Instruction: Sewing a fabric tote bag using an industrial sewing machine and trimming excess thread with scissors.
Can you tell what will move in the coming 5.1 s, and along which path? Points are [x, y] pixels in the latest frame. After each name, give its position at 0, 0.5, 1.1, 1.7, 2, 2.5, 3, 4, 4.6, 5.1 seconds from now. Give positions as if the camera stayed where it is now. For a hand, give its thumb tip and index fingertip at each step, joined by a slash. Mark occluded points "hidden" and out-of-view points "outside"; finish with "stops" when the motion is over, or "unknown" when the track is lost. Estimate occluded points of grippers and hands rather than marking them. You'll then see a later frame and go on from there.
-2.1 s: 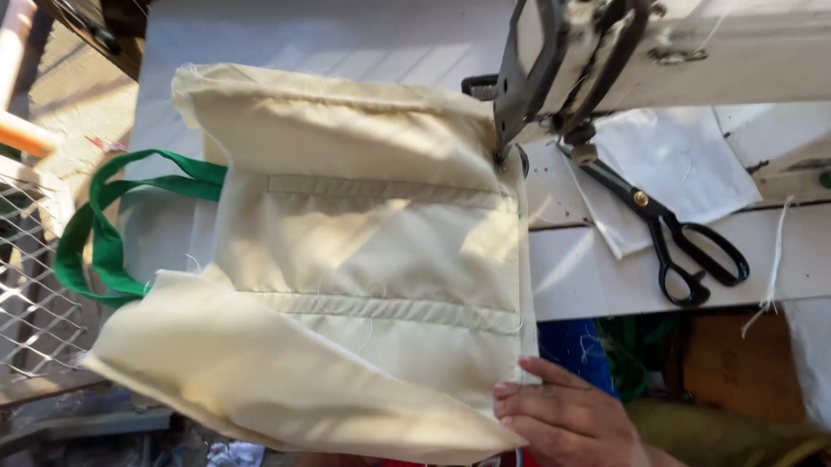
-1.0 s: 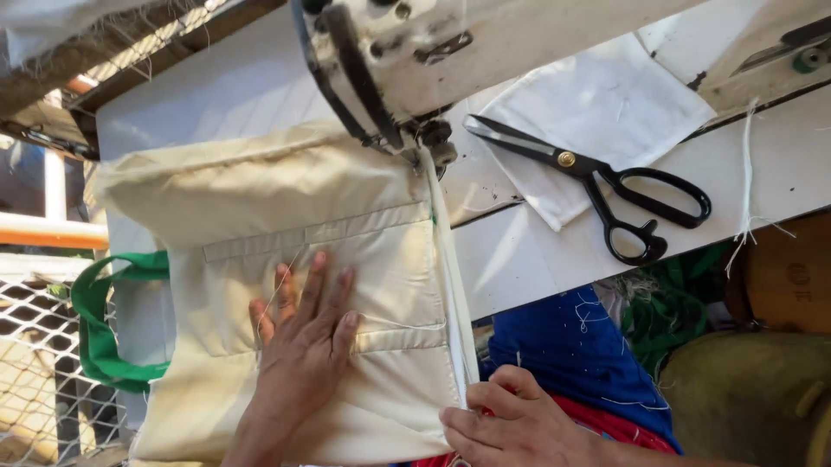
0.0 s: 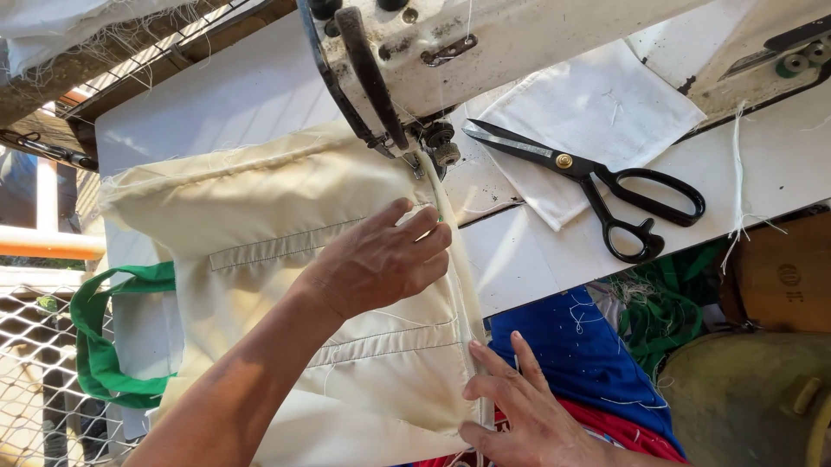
cream tote bag with green handles: [305, 301] [310, 298] [311, 302] [307, 304] [306, 305] [310, 315] [305, 298] [295, 264] stops
left hand: [425, 239]/[427, 254] [416, 237]/[420, 256] [421, 241]/[422, 265] [425, 256]/[433, 248] [428, 264]/[431, 238] [435, 271]/[444, 263] [431, 258]/[440, 233] [433, 269]/[435, 230] [400, 377]/[404, 367] [426, 296]/[429, 276]
right hand: [457, 463]/[460, 439] [464, 457]/[484, 441] [469, 439]/[482, 441] [475, 436]/[476, 432] [468, 451]/[476, 430] outside/[485, 423] [478, 386]/[498, 396] [463, 361]/[451, 361] [460, 371]/[445, 362] [461, 371]/[444, 357]

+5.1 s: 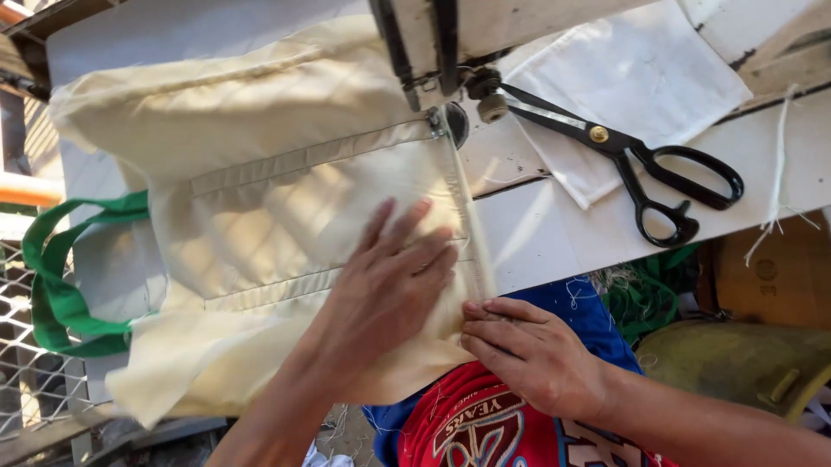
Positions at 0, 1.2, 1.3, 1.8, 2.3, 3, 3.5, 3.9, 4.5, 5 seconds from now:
cream tote bag with green handles: [305, 223] [293, 219] [292, 208] [287, 165] [278, 141] [273, 142] [280, 141] [281, 137] [272, 110] [267, 124]
left hand: [447, 274]/[453, 253] [456, 282]/[464, 256] [451, 271]/[461, 247] [443, 223]/[453, 194] [466, 241]/[400, 180] [410, 234]/[423, 218] [455, 230]/[460, 213] [441, 229]/[452, 221] [414, 225]/[436, 172] [416, 221]/[439, 201]
right hand: [480, 357]/[461, 341] [478, 362]/[467, 327] [474, 342]/[464, 317] [463, 269]/[453, 259] [453, 217]/[446, 202] [441, 242]/[438, 236] [462, 232]/[458, 229] [464, 230]/[451, 223] [451, 192]/[438, 188] [463, 217]/[440, 205]

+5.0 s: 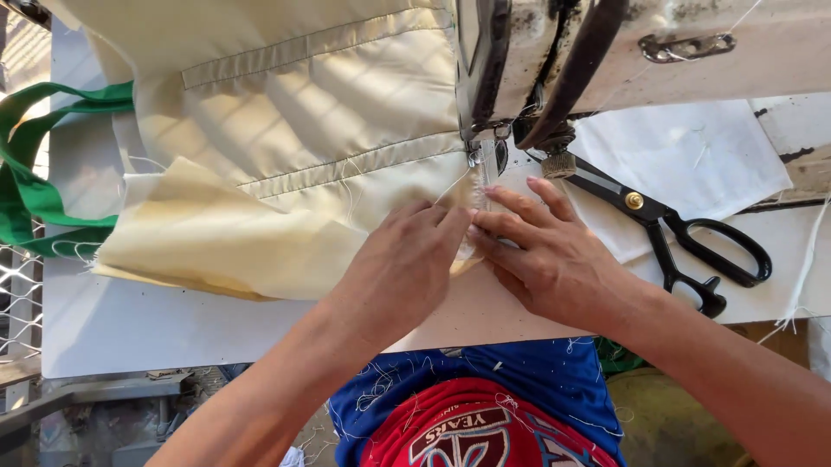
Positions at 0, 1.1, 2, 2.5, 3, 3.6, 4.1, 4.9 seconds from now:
cream tote bag with green handles: [299, 117] [313, 112] [301, 129] [300, 156] [298, 155] [305, 126] [308, 122] [302, 132]
left hand: [439, 249]/[467, 233] [447, 213]/[456, 217] [416, 282]/[403, 287] [423, 220]/[399, 246] [369, 291]/[368, 287] [463, 242]/[461, 246] [466, 239]/[448, 250] [479, 244]/[485, 227]
right hand: [488, 253]/[467, 236] [476, 298]/[474, 239] [475, 197]/[460, 203] [498, 164]/[484, 152] [474, 230]/[476, 240] [485, 275]/[474, 248] [500, 277]/[492, 251] [506, 275]/[498, 242]

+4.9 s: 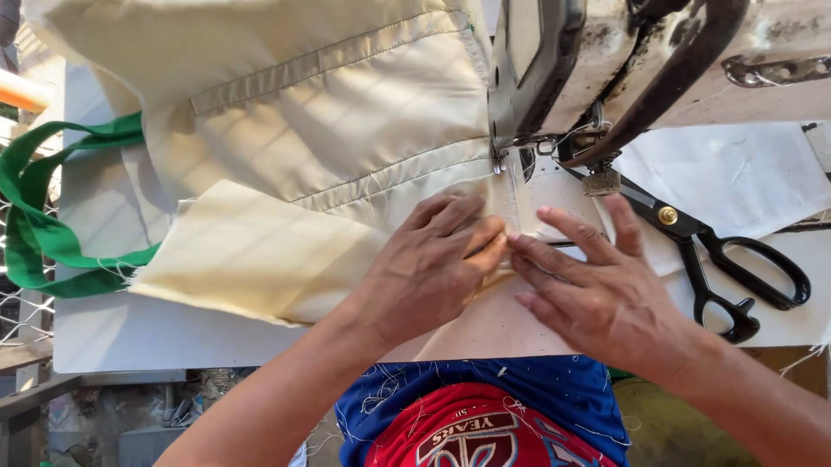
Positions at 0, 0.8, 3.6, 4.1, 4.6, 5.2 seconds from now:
cream tote bag with green handles: [318, 136] [322, 86] [233, 103] [237, 100] [227, 119] [190, 184]
left hand: [496, 257]/[503, 240] [478, 206]/[494, 182] [447, 174]/[432, 121] [285, 308]/[253, 270] [187, 294]/[176, 293] [232, 455]/[244, 452]
right hand: [522, 290]/[515, 255] [501, 250]/[501, 195] unknown

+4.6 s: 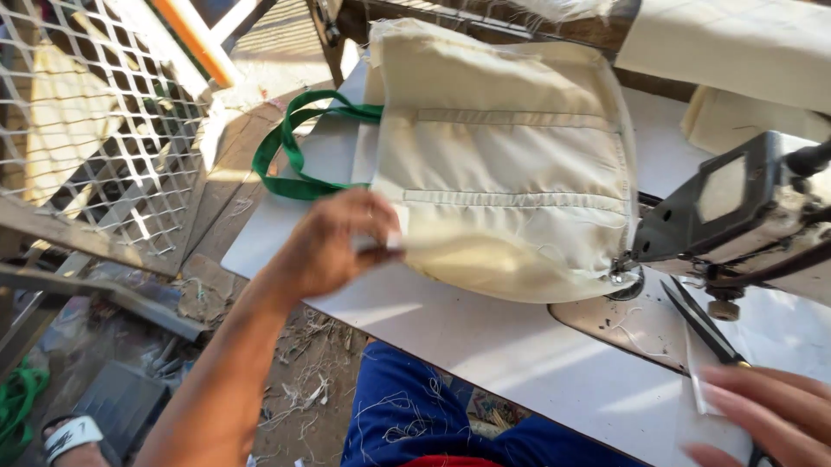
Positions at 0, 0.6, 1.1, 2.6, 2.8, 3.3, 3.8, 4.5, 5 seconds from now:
cream tote bag with green handles: [500, 162] [474, 186] [482, 182] [484, 216] [494, 195] [506, 190] [513, 194] [494, 215] [480, 224]
left hand: [402, 249]/[390, 246] [394, 369]/[394, 374] [409, 285]/[410, 262] [573, 308]/[566, 230] [539, 261]/[549, 219] [578, 255]/[602, 254] [614, 274]/[603, 274] [588, 292]/[604, 302] [611, 314]/[607, 312]

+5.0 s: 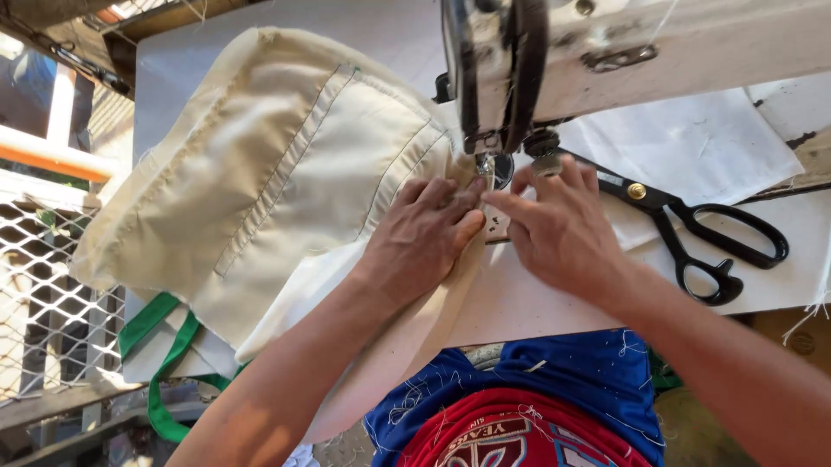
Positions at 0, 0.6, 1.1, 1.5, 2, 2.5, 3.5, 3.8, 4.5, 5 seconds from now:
cream tote bag with green handles: [309, 214] [296, 218] [297, 219] [299, 227] [300, 223] [310, 233] [310, 235] [311, 217] [306, 235] [291, 246]
left hand: [474, 226]/[474, 224] [469, 225]/[473, 215] [476, 206]/[468, 205] [476, 227]/[473, 225] [472, 200]/[462, 203] [477, 238]/[484, 221] [462, 222]/[473, 201] [469, 220]/[478, 184] [466, 235]/[466, 200] [331, 360]/[285, 329]
right hand: [513, 220]/[491, 204] [520, 200]/[496, 164] [506, 248]/[486, 229] [498, 253]/[483, 238] [480, 274]/[483, 244] [471, 290]/[485, 247] [469, 277]/[475, 232] [472, 263]/[473, 211] [529, 256]/[526, 204] [542, 389]/[529, 361]

